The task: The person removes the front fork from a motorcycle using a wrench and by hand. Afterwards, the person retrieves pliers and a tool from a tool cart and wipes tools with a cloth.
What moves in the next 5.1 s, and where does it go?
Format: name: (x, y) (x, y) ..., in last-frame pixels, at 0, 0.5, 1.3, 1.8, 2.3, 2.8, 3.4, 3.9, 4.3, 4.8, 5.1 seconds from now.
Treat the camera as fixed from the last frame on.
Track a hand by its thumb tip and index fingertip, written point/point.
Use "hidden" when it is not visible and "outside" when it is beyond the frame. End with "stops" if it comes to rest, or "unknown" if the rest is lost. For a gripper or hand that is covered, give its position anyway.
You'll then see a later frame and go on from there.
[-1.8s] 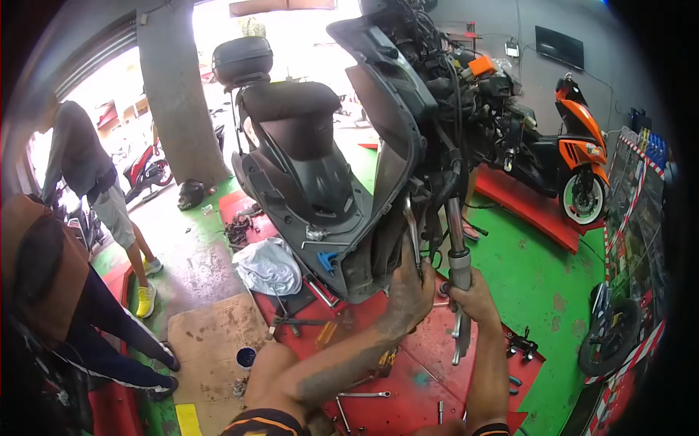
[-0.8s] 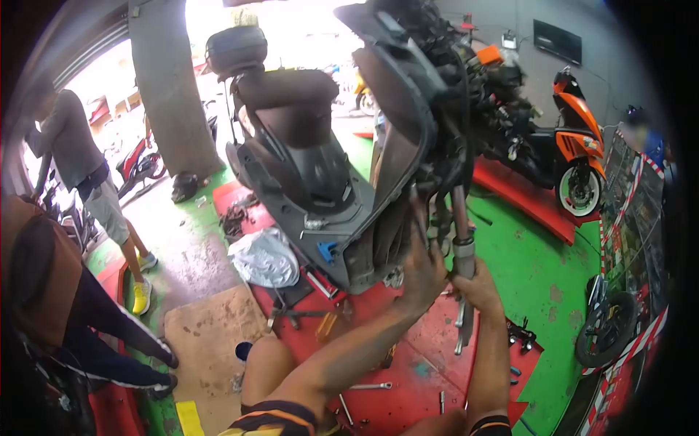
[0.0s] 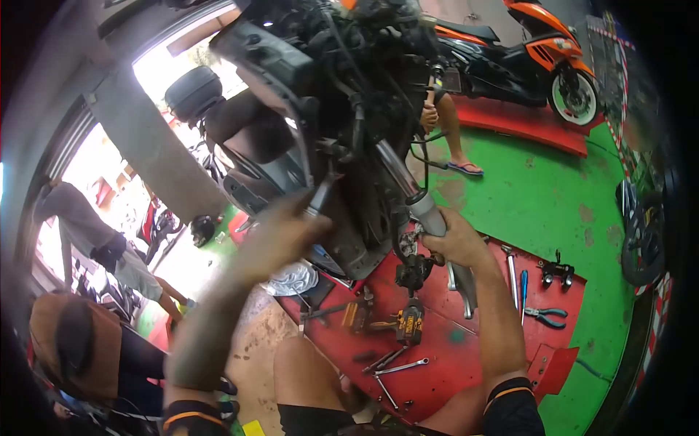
chrome ratchet wrench: (318, 201) (345, 209) (320, 187) (316, 192) (341, 206) (373, 202) (367, 200) (339, 201) (331, 205) (374, 203) (315, 197)
left hand: (319, 216)/(312, 201) (362, 227)/(341, 201) (327, 210)/(314, 191) (319, 210)/(310, 189) (358, 221)/(349, 220) (405, 206)/(381, 194) (387, 214)/(370, 206) (349, 220)/(345, 201) (339, 228)/(327, 205) (396, 210)/(378, 194) (322, 217)/(314, 195)

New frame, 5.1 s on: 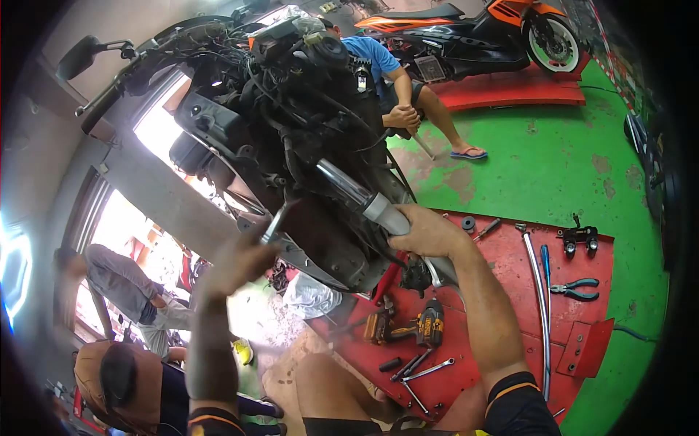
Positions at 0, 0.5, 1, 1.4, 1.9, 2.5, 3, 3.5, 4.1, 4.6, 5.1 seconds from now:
chrome ratchet wrench: (272, 228) (320, 224) (297, 225) (301, 225) (294, 228) (320, 228) (317, 226) (307, 228) (296, 223) (318, 211) (307, 223)
left hand: (276, 244)/(275, 225) (344, 232)/(329, 217) (303, 235)/(311, 226) (321, 240)/(317, 225) (306, 227)/(307, 237) (343, 222)/(340, 234) (328, 227)/(336, 220) (321, 236)/(328, 230) (306, 222)/(311, 218) (331, 207)/(311, 204) (329, 235)/(301, 213)

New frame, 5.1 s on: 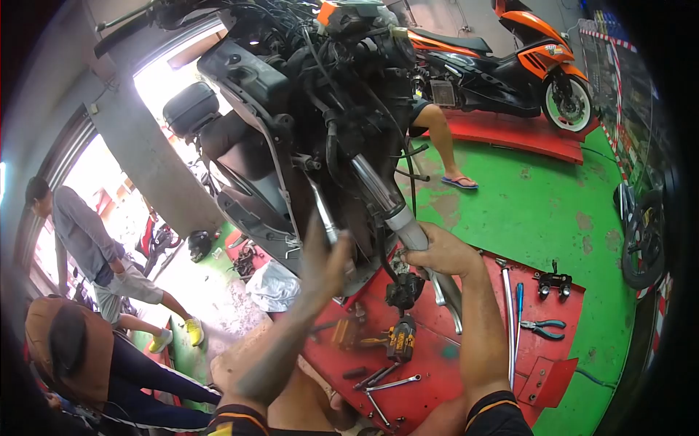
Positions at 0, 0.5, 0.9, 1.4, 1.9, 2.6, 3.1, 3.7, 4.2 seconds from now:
chrome ratchet wrench: (325, 216) (313, 216) (294, 218) (287, 217) (282, 222) (343, 209) (339, 208) (287, 217) (280, 209)
left hand: (349, 234)/(318, 204) (327, 232)/(313, 204) (298, 227)/(304, 206) (289, 228)/(300, 200) (279, 227)/(300, 201) (353, 233)/(336, 207) (352, 229)/(329, 200) (315, 237)/(321, 209) (269, 219)/(295, 215)
right hand: (405, 258)/(405, 242) (404, 258)/(402, 240) (399, 254)/(402, 240) (370, 226)/(386, 156) (343, 162)/(317, 129) (347, 162)/(321, 135) (347, 154)/(318, 132) (352, 159)/(325, 138) (349, 156)/(325, 143)

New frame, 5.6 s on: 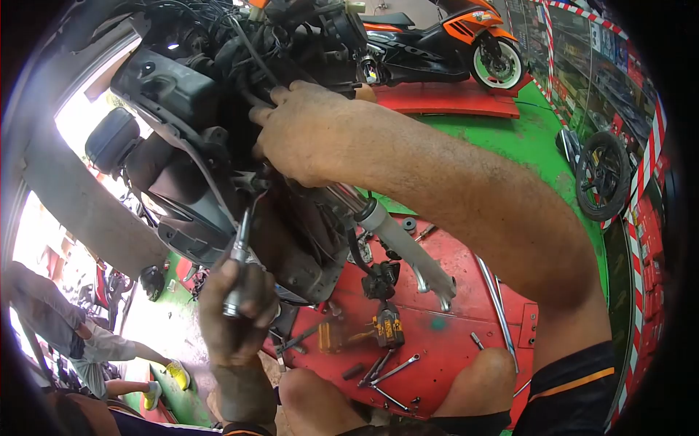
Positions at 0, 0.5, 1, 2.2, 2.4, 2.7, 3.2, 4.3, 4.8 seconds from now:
chrome ratchet wrench: (240, 246) (244, 249) (243, 248) (298, 224) (293, 241) (297, 224) (299, 224) (301, 231) (304, 235)
left hand: (229, 258)/(246, 275) (228, 260)/(260, 240) (239, 292)/(269, 239) (323, 241)/(296, 216) (315, 261)/(283, 229) (325, 245)/(290, 218) (325, 248)/(290, 217) (328, 252)/(295, 220) (318, 257)/(295, 233)
right hand: (302, 167)/(275, 154) (303, 167)/(277, 154) (303, 165)/(277, 154) (303, 166)/(272, 153) (305, 165)/(273, 152) (310, 167)/(275, 152) (307, 164)/(266, 149) (312, 164)/(273, 150) (303, 163)/(256, 149)

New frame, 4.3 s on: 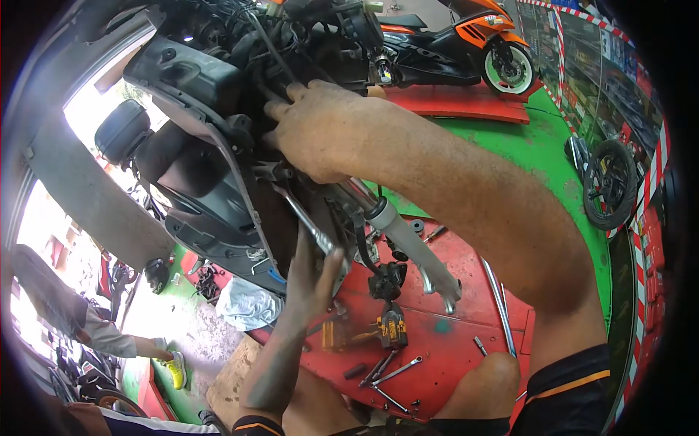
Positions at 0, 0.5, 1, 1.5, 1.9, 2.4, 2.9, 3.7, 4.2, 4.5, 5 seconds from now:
chrome ratchet wrench: (311, 227) (314, 231) (311, 235) (300, 238) (314, 221) (313, 224) (307, 233) (313, 217) (313, 215) (278, 243) (270, 241)
left hand: (338, 249)/(305, 216) (327, 254)/(305, 229) (330, 250)/(302, 213) (312, 260)/(306, 229) (345, 241)/(311, 209) (338, 245)/(313, 211) (335, 259)/(304, 221) (341, 237)/(304, 206) (339, 230)/(300, 203) (281, 273)/(292, 232) (277, 277)/(290, 237)
right hand: (325, 161)/(287, 145) (317, 159)/(269, 143) (325, 159)/(286, 145) (317, 157)/(268, 142) (322, 157)/(283, 143) (318, 156)/(270, 139) (326, 155)/(283, 143) (322, 157)/(283, 145) (318, 161)/(271, 145) (316, 157)/(267, 139) (320, 156)/(284, 145)

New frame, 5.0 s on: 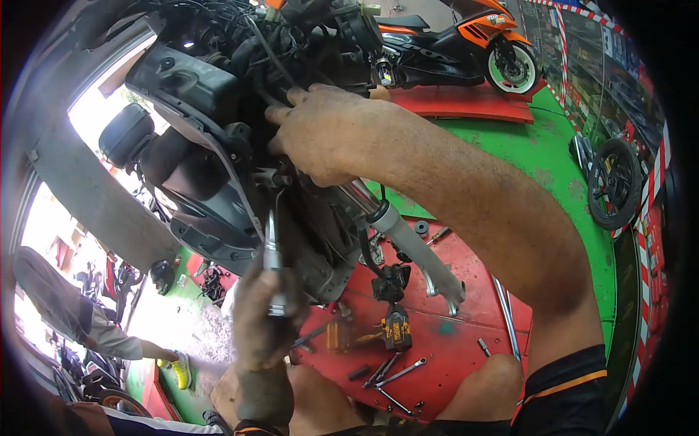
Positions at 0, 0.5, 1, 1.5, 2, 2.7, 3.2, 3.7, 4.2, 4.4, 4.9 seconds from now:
chrome ratchet wrench: (272, 245) (273, 244) (271, 246) (282, 247) (304, 240) (287, 245) (294, 235) (306, 219) (278, 237) (270, 232) (313, 218)
left hand: (278, 280)/(292, 241) (273, 281)/(289, 240) (284, 285)/(286, 237) (291, 275)/(286, 237) (321, 261)/(302, 230) (298, 269)/(287, 230) (306, 232)/(302, 212) (319, 213)/(305, 197) (300, 240)/(288, 228) (284, 229)/(287, 230) (329, 217)/(337, 222)
right hand: (321, 161)/(286, 150) (322, 161)/(287, 150) (322, 159)/(290, 148) (322, 161)/(287, 148) (323, 160)/(286, 150) (321, 159)/(272, 144) (334, 176)/(295, 140) (408, 263)/(409, 235) (414, 265)/(411, 240) (416, 263)/(411, 240) (420, 262)/(415, 231)

